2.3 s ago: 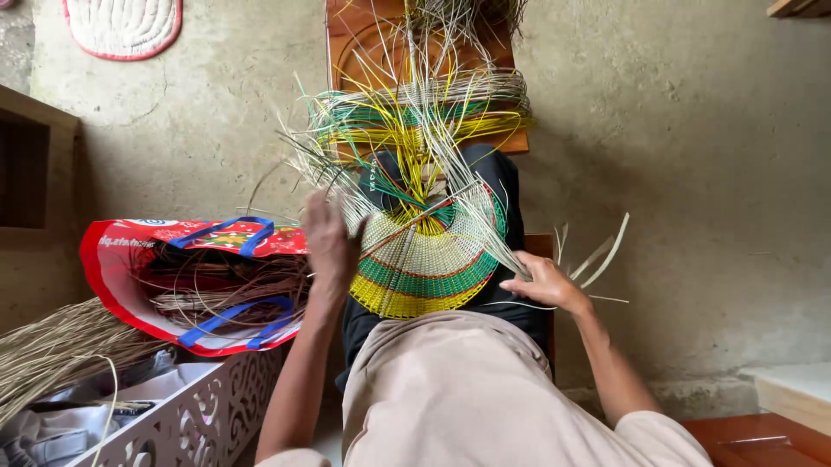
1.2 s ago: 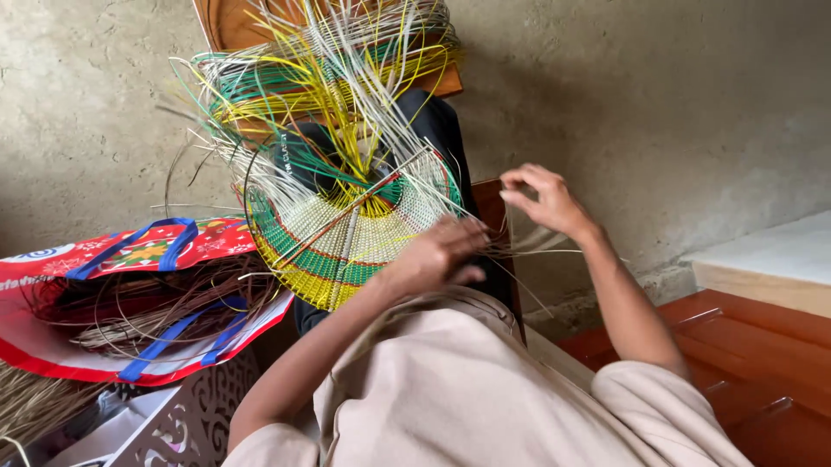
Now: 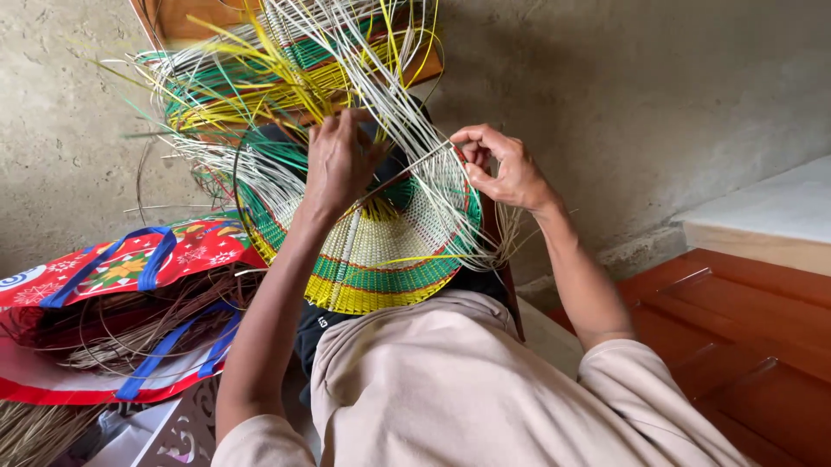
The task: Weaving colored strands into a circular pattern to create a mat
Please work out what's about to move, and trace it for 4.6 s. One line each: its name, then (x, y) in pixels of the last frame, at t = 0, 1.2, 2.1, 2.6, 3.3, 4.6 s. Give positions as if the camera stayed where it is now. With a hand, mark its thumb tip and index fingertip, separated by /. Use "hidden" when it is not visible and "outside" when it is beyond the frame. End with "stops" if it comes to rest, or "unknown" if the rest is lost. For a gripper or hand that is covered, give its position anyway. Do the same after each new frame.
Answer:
left hand: (384, 145)/(369, 120) (373, 145)/(368, 154) (376, 147)/(374, 133) (410, 171)/(406, 176) (409, 168)/(403, 174) (400, 176)/(392, 181)

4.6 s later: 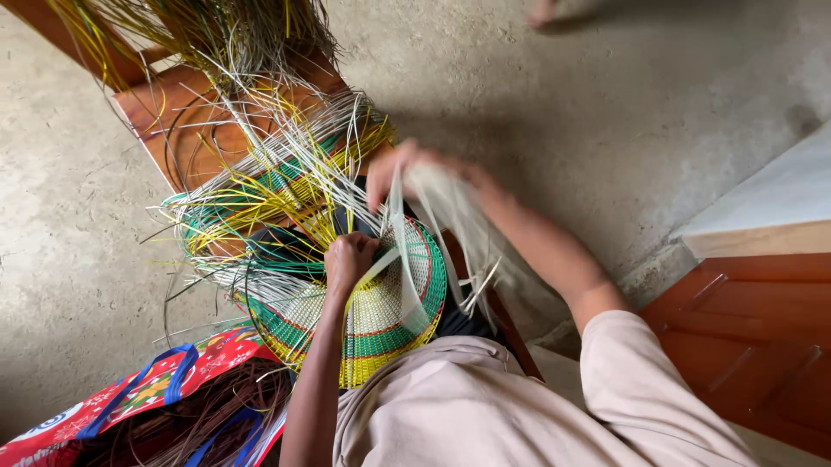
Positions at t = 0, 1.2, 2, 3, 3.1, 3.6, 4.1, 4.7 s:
left hand: (374, 244)/(369, 249) (372, 241)/(370, 246) (370, 240)/(369, 242) (371, 239)/(366, 227) (372, 239)/(372, 233) stops
right hand: (394, 179)/(379, 196) (348, 218)/(361, 209) (358, 217)/(372, 217) (362, 222)/(386, 221) (363, 220)/(379, 220) (366, 233)/(386, 225) (350, 216)/(355, 209) (371, 228)/(372, 225)

